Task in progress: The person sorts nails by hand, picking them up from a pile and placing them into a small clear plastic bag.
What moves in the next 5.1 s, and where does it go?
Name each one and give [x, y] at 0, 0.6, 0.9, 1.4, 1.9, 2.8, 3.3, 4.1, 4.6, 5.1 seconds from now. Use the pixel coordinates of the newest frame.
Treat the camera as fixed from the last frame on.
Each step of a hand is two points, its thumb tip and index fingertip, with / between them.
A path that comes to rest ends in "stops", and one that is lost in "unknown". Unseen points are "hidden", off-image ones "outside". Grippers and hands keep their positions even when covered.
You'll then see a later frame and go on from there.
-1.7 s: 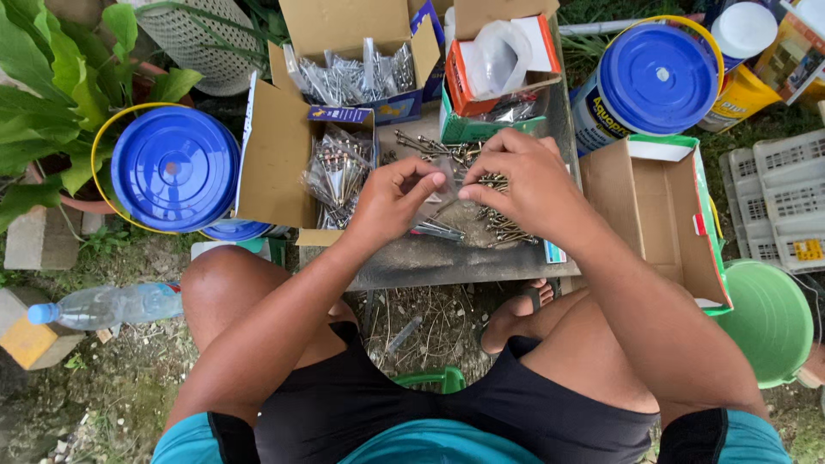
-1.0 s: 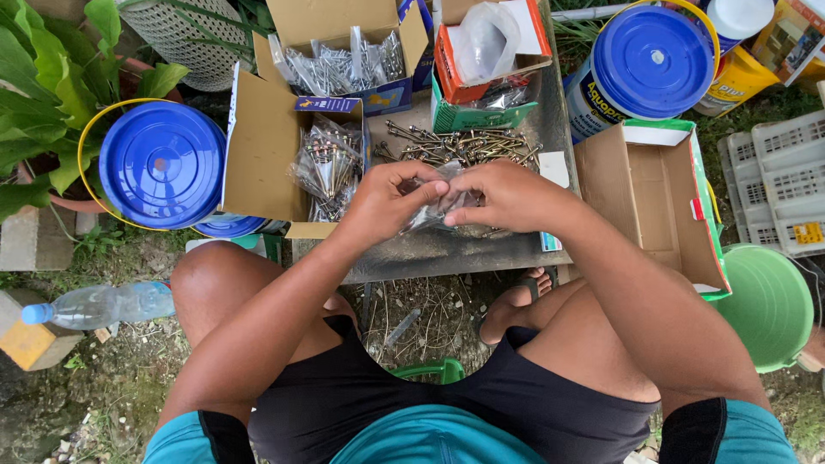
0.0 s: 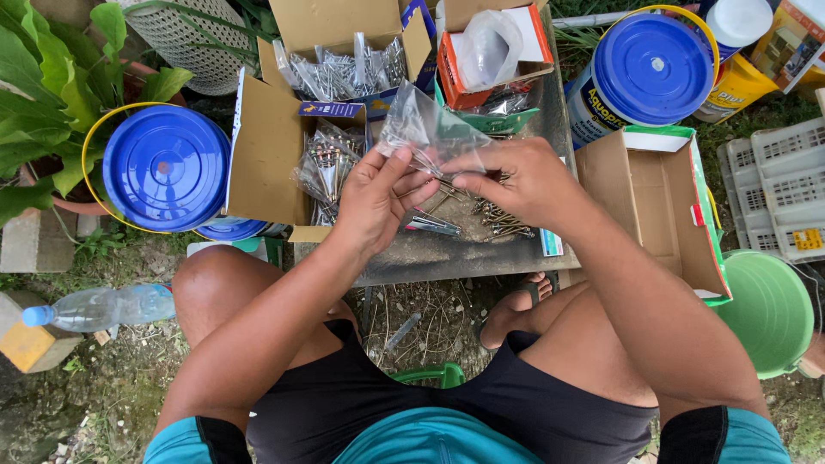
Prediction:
small clear plastic bag: [428, 134] [405, 126] [404, 129] [387, 118] [397, 113] [419, 134] [406, 137] [353, 132] [342, 131] [319, 115]
left hand: [405, 152]/[409, 147] [371, 133]/[377, 135] [371, 134]/[375, 137] [350, 129]/[356, 130] [359, 125]/[365, 124] [401, 151]/[401, 137] [387, 152]/[395, 140] [329, 139]/[342, 127] [322, 141]/[334, 126] [299, 132]/[304, 125]
right hand: [454, 176]/[443, 171] [474, 170]/[474, 170] [447, 171]/[456, 167] [473, 167]/[472, 152] [485, 177]/[484, 158] [438, 162]/[445, 144] [425, 171]/[412, 158] [396, 170]/[399, 170] [396, 178]/[407, 165] [441, 143]/[442, 131]

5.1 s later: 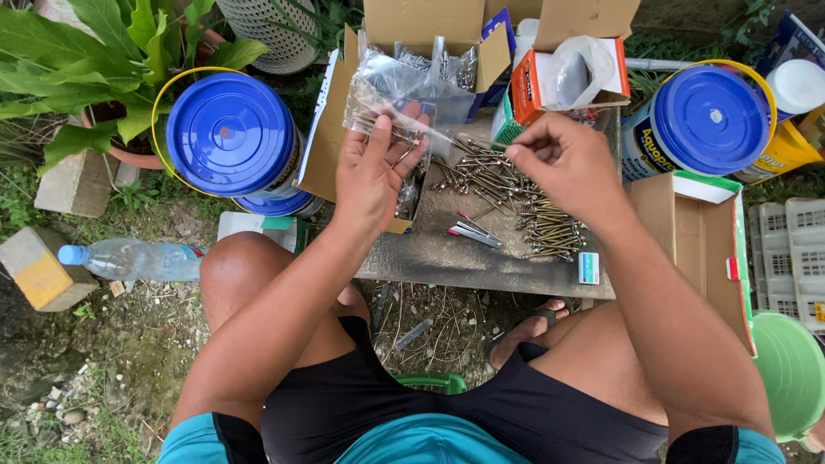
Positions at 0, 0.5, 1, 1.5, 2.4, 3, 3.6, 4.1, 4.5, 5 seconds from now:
small clear plastic bag: [406, 106] [435, 133] [396, 101] [431, 130] [429, 132] [435, 128] [425, 117] [435, 128] [441, 142] [437, 144]
long metal nail: [485, 143] [455, 146] hidden hidden hidden hidden hidden hidden hidden hidden
long metal nail: hidden hidden [474, 134] [448, 145] [451, 150] hidden hidden hidden hidden hidden
left hand: [385, 118]/[390, 113] [420, 140]/[424, 130] [375, 114]/[381, 103] [418, 141]/[423, 130] [412, 139]/[421, 132] [420, 136]/[428, 130] [400, 126]/[409, 116] [417, 138]/[424, 128] [436, 153]/[443, 142] [425, 149]/[431, 142]
right hand: [514, 152]/[517, 142] [481, 164]/[487, 157] [498, 150]/[504, 143] [475, 161]/[476, 150] [475, 150]/[470, 143] [462, 177]/[471, 180] [533, 161]/[531, 142] [510, 170]/[513, 151] [477, 160]/[489, 153] [473, 165]/[472, 152]

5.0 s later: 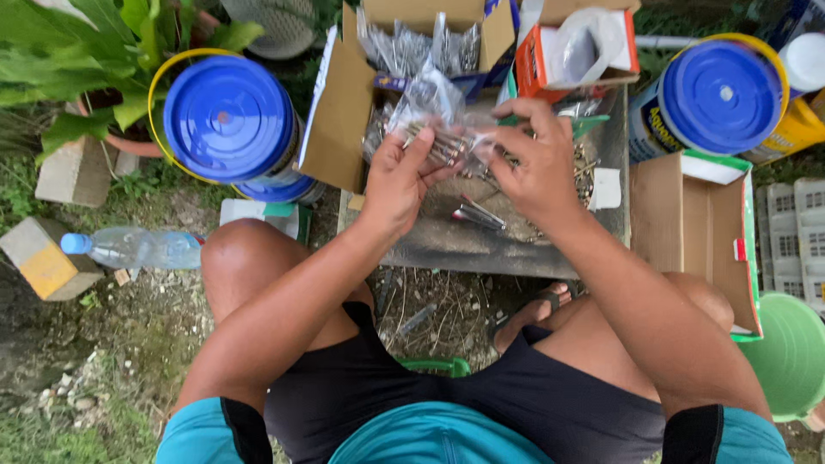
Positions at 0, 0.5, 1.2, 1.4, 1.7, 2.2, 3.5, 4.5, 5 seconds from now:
small clear plastic bag: [441, 126] [447, 123] [449, 117] [447, 127] [438, 113] [431, 105] [442, 99] [477, 130] [485, 141]
long metal nail: hidden hidden hidden hidden hidden hidden [523, 137] [494, 138] hidden
left hand: [428, 132]/[434, 125] [434, 134]/[443, 131] [427, 128]/[441, 110] [429, 131]/[442, 114] [413, 121]/[426, 113] [407, 108]/[419, 103] [423, 100]/[428, 92] [459, 134]/[466, 118] [470, 150]/[474, 131]
right hand: [478, 146]/[477, 133] [481, 146]/[475, 130] [489, 141]/[492, 147] [484, 153]/[488, 155] [491, 149]/[476, 144] [473, 185]/[472, 179] [544, 161]/[548, 142] [518, 153]/[515, 140] [511, 146]/[519, 129]

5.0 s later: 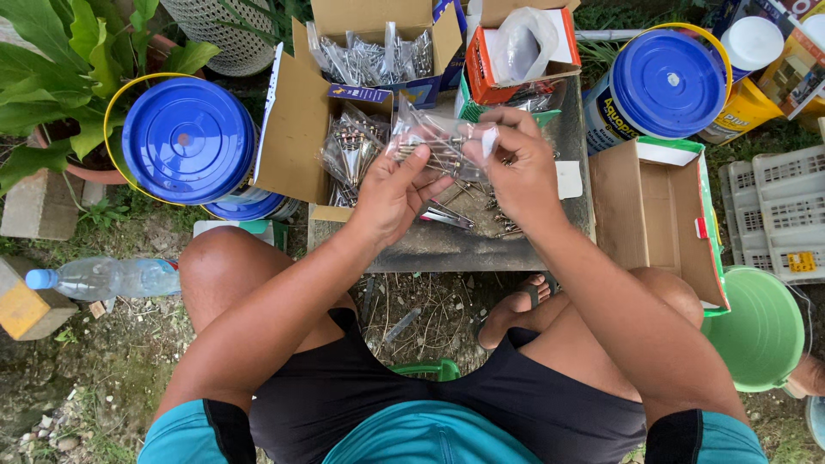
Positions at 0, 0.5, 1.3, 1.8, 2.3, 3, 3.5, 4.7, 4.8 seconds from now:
small clear plastic bag: [438, 142] [445, 133] [466, 187] [461, 194] [455, 188] [421, 144] [420, 152] [445, 199] [446, 199]
left hand: [425, 151]/[429, 133] [418, 145]/[420, 128] [451, 194]/[456, 174] [457, 205]/[472, 198] [453, 207]/[464, 188] [419, 168]/[430, 132] [397, 144]/[430, 142] [437, 167]/[469, 189] [437, 168]/[468, 190]
right hand: [462, 145]/[468, 127] [475, 132]/[473, 122] [509, 151]/[483, 161] [493, 166]/[478, 172] [471, 181]/[480, 191] [493, 147]/[489, 143] [481, 158]/[480, 149] [472, 183]/[468, 176] [468, 186]/[465, 182]

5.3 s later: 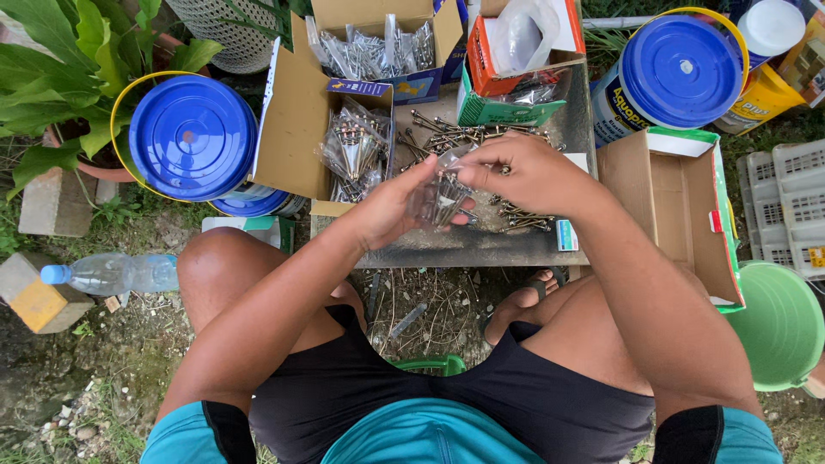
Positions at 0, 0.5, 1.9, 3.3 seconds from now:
small clear plastic bag: [442, 188] [446, 180] [422, 155] [436, 185]
left hand: [436, 157]/[471, 171] [440, 188]/[465, 167] [400, 174]/[432, 152] [418, 179]/[448, 168]
right hand: [455, 173]/[452, 174] [465, 162]/[459, 165] [497, 115]/[495, 100] [455, 172]/[453, 174]

